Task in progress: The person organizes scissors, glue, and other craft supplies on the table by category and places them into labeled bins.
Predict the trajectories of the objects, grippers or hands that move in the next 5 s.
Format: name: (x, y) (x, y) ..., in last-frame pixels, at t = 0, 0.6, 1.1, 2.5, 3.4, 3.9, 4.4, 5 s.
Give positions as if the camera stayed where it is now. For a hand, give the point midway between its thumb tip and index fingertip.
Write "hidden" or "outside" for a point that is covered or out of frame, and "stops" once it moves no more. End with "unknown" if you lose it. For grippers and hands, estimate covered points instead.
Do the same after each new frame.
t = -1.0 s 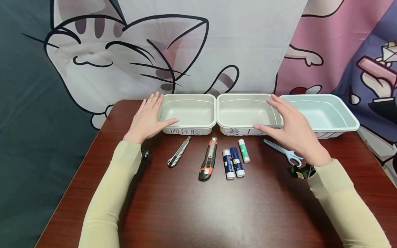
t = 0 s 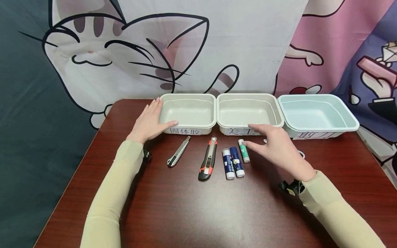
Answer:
small green and white glue stick: (244, 151) (244, 151) (246, 149) (233, 124) (212, 96) (178, 117) stops
right hand: (247, 134) (244, 143) (242, 143) (230, 118) (212, 89) (207, 92) (209, 91) (218, 96)

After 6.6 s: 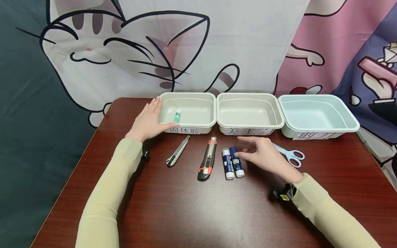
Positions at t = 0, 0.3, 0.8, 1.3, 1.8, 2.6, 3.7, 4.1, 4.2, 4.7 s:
blue glue stick with dark blue cap: (236, 162) (237, 162) (239, 161) (240, 160) (241, 161) (242, 158) (238, 134) (232, 124) (231, 123) (222, 112)
right hand: (236, 146) (235, 150) (235, 151) (234, 152) (233, 152) (235, 148) (234, 125) (228, 114) (227, 112) (218, 100)

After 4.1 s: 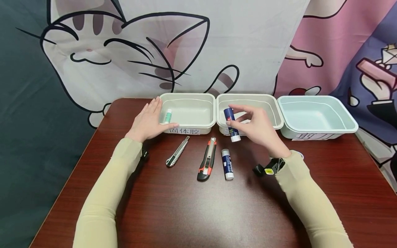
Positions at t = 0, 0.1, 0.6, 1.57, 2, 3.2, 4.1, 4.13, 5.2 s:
blue glue stick with dark blue cap: (232, 125) (231, 123) (222, 113) (182, 117) stops
right hand: (228, 114) (227, 113) (218, 101) (205, 90) (205, 93) (216, 108) (226, 134) (227, 135) (227, 162)

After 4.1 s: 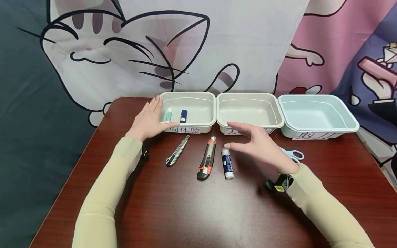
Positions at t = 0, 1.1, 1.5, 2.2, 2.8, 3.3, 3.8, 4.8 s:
blue glue stick with white ends: (227, 163) (227, 163) (227, 164) (228, 162) (229, 159) (226, 153) (219, 143) (211, 121)
right hand: (227, 134) (227, 161) (226, 163) (227, 161) (229, 158) (225, 152) (218, 143) (209, 119)

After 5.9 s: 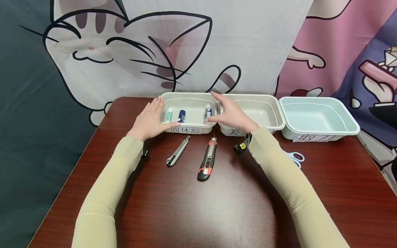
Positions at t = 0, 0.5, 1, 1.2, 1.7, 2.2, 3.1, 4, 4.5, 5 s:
blue glue stick with white ends: (208, 114) (186, 116) stops
black and red utility knife: (208, 159) (208, 159) (208, 159) (208, 159) (208, 159) (208, 159) (207, 159) (200, 162) (206, 163) (219, 164)
right hand: (207, 105) (206, 106) (208, 108) (209, 108) (212, 118) (217, 141) (209, 154) (197, 161) (209, 164) (225, 166)

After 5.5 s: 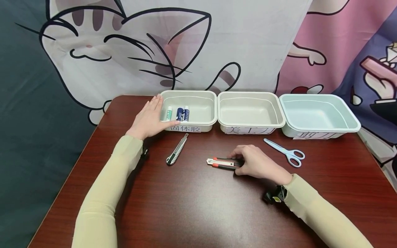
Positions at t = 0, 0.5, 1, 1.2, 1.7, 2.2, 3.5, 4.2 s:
black and red utility knife: (226, 164) (233, 156) (243, 130) (247, 119) (250, 92) (250, 87) (242, 114) (245, 115)
right hand: (233, 166) (239, 159) (249, 133) (252, 122) (256, 94) (254, 89) (246, 113) (245, 101)

